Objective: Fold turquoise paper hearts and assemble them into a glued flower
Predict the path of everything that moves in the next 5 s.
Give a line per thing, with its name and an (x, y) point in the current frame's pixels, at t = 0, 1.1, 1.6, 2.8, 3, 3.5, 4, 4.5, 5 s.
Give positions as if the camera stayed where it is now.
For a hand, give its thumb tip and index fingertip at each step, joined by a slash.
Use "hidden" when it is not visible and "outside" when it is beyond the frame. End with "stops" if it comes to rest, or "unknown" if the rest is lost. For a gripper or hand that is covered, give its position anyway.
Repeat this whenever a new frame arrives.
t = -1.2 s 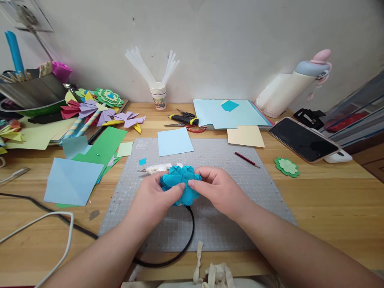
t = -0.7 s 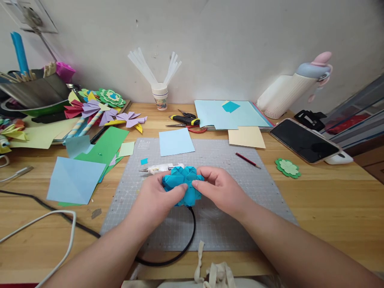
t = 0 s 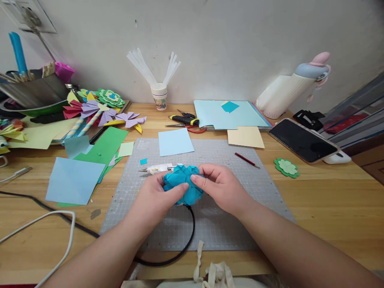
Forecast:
turquoise paper flower: (183, 185) (180, 183) (182, 178) (168, 166) (167, 165) (168, 166) (186, 194) (191, 192) (190, 200)
left hand: (190, 184)/(188, 186) (188, 179)/(185, 182) (187, 177)/(185, 183) (171, 163)/(173, 163) (171, 162)/(172, 164) (170, 162)/(174, 164) (186, 180)/(192, 182) (182, 192)/(187, 192) (178, 201)/(188, 196)
right hand: (190, 177)/(200, 187) (193, 180)/(198, 190) (193, 177)/(193, 184) (206, 163)/(204, 178) (204, 166)/(202, 180) (209, 175)/(208, 164) (206, 180)/(197, 188) (206, 189)/(204, 193) (207, 195)/(201, 200)

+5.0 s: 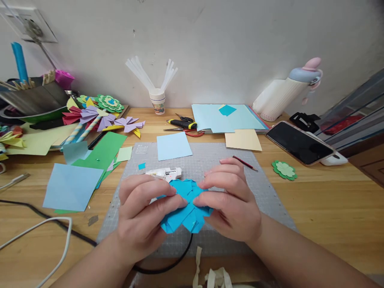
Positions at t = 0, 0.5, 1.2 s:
turquoise paper flower: (186, 206) (180, 187) (178, 183)
left hand: (174, 208)/(184, 202) (181, 187)/(178, 190) (182, 183)/(181, 190)
right hand: (203, 201)/(197, 205) (195, 190)/(195, 177) (195, 179)/(198, 175)

